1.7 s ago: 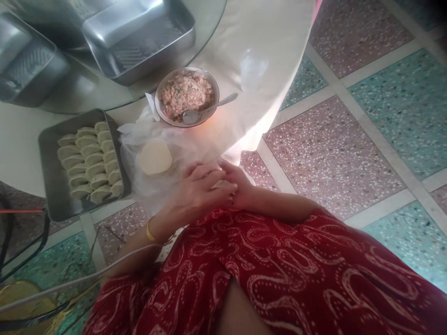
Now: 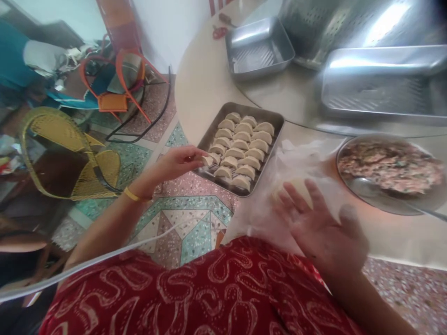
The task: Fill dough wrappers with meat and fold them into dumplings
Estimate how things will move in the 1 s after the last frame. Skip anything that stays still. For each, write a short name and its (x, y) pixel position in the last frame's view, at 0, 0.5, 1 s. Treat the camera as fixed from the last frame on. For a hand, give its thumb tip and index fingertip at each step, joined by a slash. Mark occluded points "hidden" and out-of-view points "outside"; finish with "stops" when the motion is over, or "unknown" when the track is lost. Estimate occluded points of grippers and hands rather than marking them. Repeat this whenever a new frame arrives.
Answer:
left hand: (203, 163)/(208, 158) (204, 167)/(210, 171) (203, 164)/(206, 166)
right hand: (354, 205)/(309, 183) (375, 198)/(332, 174) (386, 205)/(339, 179)

